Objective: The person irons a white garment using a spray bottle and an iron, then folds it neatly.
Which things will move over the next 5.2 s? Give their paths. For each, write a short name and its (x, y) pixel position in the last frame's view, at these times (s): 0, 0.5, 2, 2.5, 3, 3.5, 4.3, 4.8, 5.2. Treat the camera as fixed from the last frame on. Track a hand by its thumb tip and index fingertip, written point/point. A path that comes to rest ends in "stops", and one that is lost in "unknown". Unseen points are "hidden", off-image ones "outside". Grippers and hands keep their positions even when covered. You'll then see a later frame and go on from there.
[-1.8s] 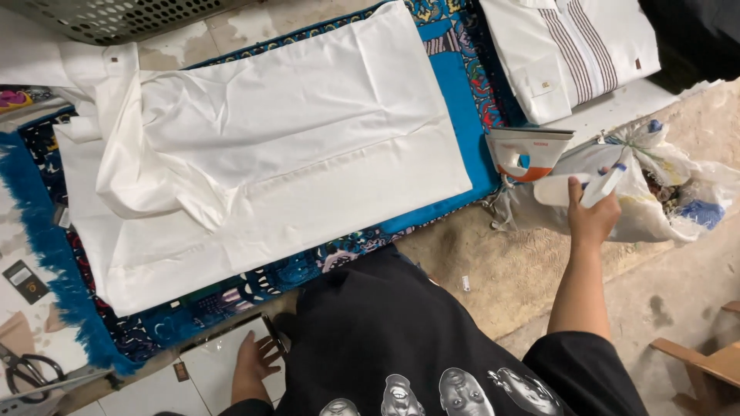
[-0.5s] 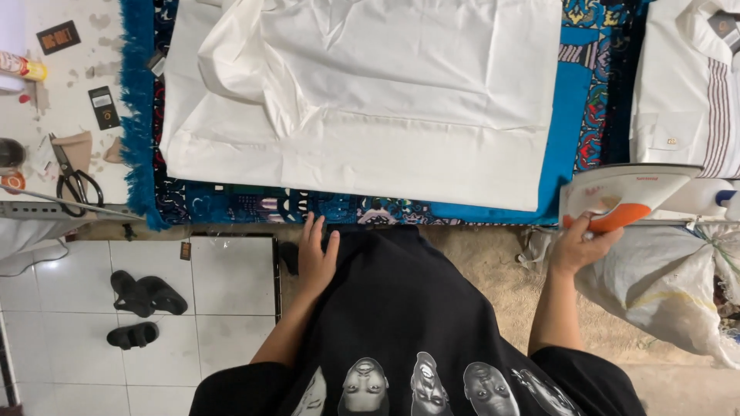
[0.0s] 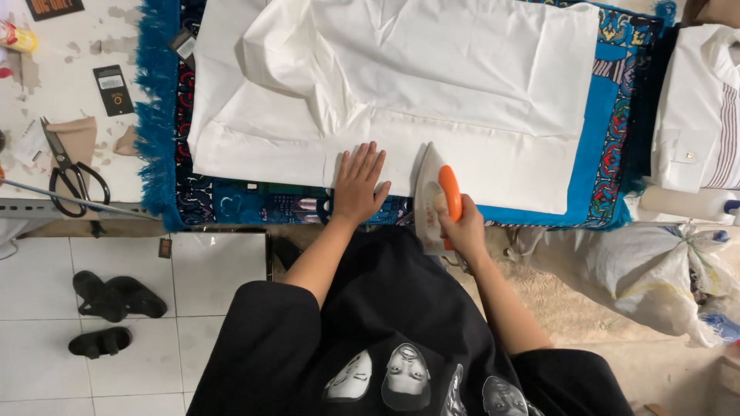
white iron with orange handle: (437, 196) (417, 163) (432, 139) (437, 190) (447, 199) (459, 142) (479, 159) (504, 160) (509, 198)
left hand: (391, 181)/(388, 151) (385, 178)/(383, 146) (384, 175)/(383, 143) (383, 173)/(383, 144) (389, 181)/(391, 152) (399, 199)/(407, 176) (395, 194)/(409, 174) (396, 193)/(408, 166) (396, 191)/(402, 152)
right hand: (442, 211)/(450, 203) (415, 171)/(424, 169) (431, 148)/(437, 150) (437, 195)/(447, 193) (450, 205)/(460, 196) (460, 150)/(470, 146) (483, 164)/(490, 163) (506, 167)/(514, 165) (515, 204)/(521, 198)

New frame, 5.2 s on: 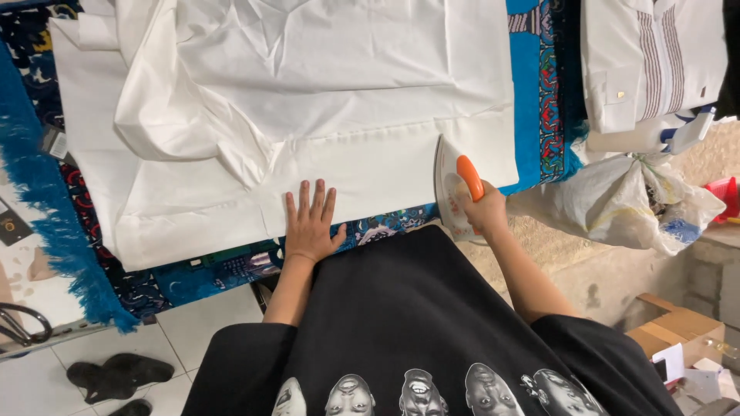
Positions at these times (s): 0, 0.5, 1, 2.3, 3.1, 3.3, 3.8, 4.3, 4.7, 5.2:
white iron with orange handle: (459, 188) (484, 144) (503, 164) (367, 198) (497, 164) (455, 173) (362, 187) (498, 161) (430, 187) (297, 205)
left hand: (344, 223)/(336, 186) (344, 223)/(333, 186) (345, 223)/(332, 185) (334, 216)/(319, 186) (334, 216)/(321, 183) (334, 216)/(320, 184) (328, 216)/(313, 186) (332, 215)/(315, 184) (225, 242)/(199, 222) (176, 261)/(144, 244)
right hand: (466, 195)/(471, 185) (488, 154)/(492, 148) (509, 172)/(512, 165) (369, 224)/(377, 217) (496, 175)/(498, 178) (456, 189)/(456, 192) (368, 209)/(378, 206) (500, 171)/(506, 171) (433, 198)/(437, 199) (295, 222)/(310, 218)

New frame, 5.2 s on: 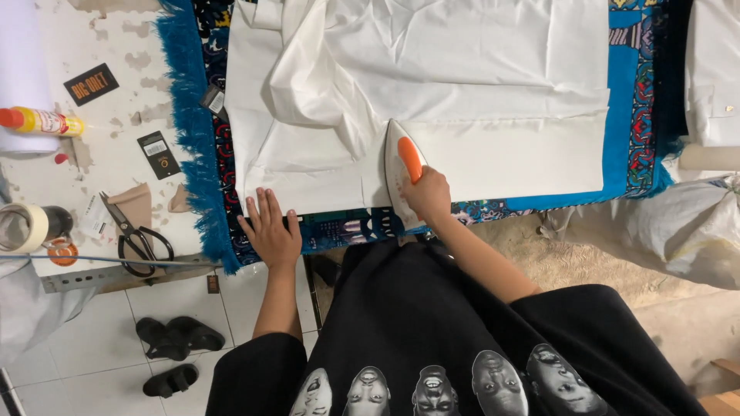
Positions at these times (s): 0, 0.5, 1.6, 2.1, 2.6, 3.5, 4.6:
white iron with orange handle: (406, 171) (414, 162) (396, 191) (389, 190) (373, 184) (304, 200) (309, 210)
left hand: (291, 209)/(269, 188) (290, 210)/(267, 189) (257, 213)/(239, 211) (247, 208)/(236, 214) (244, 210)/(238, 216) (257, 214)/(239, 211) (223, 223)/(236, 220)
right hand: (403, 184)/(413, 186) (414, 172)/(425, 172) (408, 209)/(415, 197) (410, 200)/(408, 187) (393, 196)/(391, 184) (325, 207)/(326, 193) (331, 217)/(333, 203)

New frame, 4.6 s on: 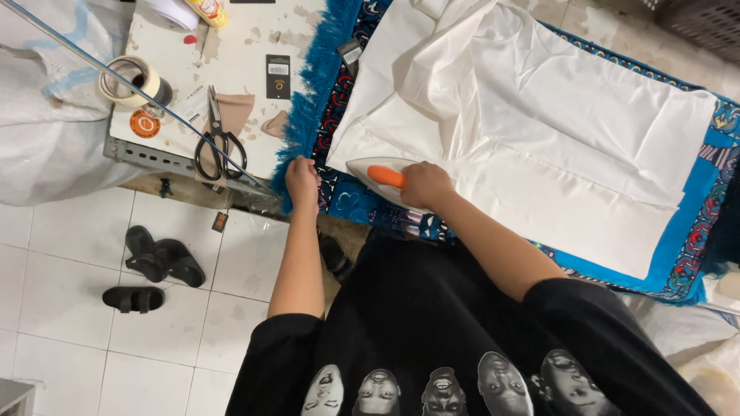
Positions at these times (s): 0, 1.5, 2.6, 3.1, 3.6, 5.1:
white iron with orange handle: (386, 180) (471, 223) (515, 206) (629, 245) (699, 267) (719, 273)
left hand: (303, 159)/(313, 162) (331, 155)/(314, 162) (475, 225)/(460, 197) (472, 222)/(452, 197) (464, 227)/(440, 206) (369, 139)/(351, 118)
right hand: (406, 195)/(409, 184) (494, 245)/(487, 238) (534, 222)/(535, 213) (650, 258)/(647, 254) (722, 271)/(721, 274) (553, 135)/(572, 116)

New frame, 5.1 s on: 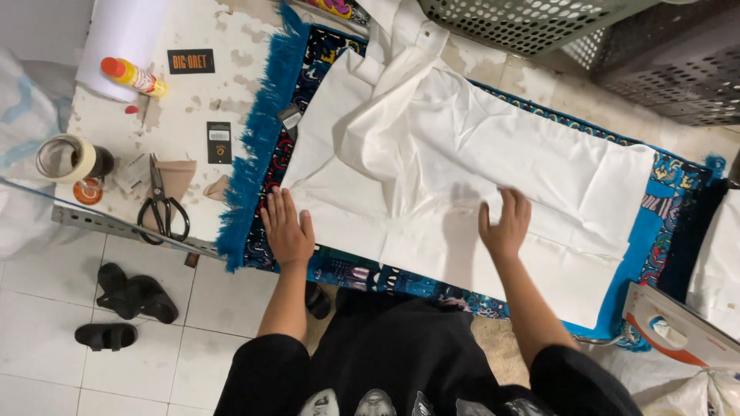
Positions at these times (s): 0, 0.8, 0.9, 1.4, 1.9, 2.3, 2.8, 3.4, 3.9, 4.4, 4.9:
plain white long-sleeved garment: (462, 191) (461, 188) (463, 188) (462, 190) (459, 189) (469, 197) (470, 196) (479, 196) stops
left hand: (304, 210)/(286, 190) (305, 206)/(284, 185) (304, 208)/(283, 187) (304, 212)/(280, 191) (306, 214)/(283, 192) (327, 207)/(324, 189) (418, 199)/(413, 192) (436, 216)/(438, 187) (450, 223)/(460, 196) (324, 232)/(291, 232) (295, 217)/(281, 223)
right hand: (485, 202)/(499, 187) (523, 93)/(516, 93) (550, 134)/(552, 132) (571, 249)/(563, 247) (550, 284)/(547, 265) (504, 233)/(502, 221) (449, 183)/(450, 182) (447, 219)/(453, 192) (532, 252)/(553, 240) (567, 315)/(592, 330) (575, 310)/(592, 323)

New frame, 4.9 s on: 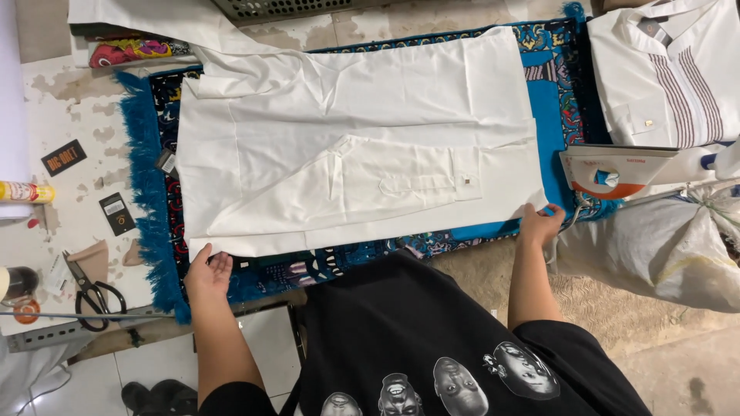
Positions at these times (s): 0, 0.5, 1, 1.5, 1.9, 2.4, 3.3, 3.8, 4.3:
plain white long-sleeved garment: (364, 148) (364, 148) (356, 169) (356, 169) (353, 165) (353, 165) (353, 165) (352, 174) (356, 164)
left hand: (212, 244)/(209, 257) (201, 249)/(205, 245) (210, 293)/(215, 286) (203, 290)/(192, 293) (258, 268)/(238, 252) (259, 267)/(224, 257) (219, 142)/(197, 126) (234, 102)/(208, 99) (173, 116)/(160, 115)
right hand: (525, 205)/(547, 209) (540, 207)/(556, 205) (538, 217)/(560, 208) (541, 220)/(570, 212) (488, 205)/(508, 186) (485, 203)/(506, 184) (475, 101)/(479, 76) (476, 87)/(480, 76) (528, 81)/(505, 84)

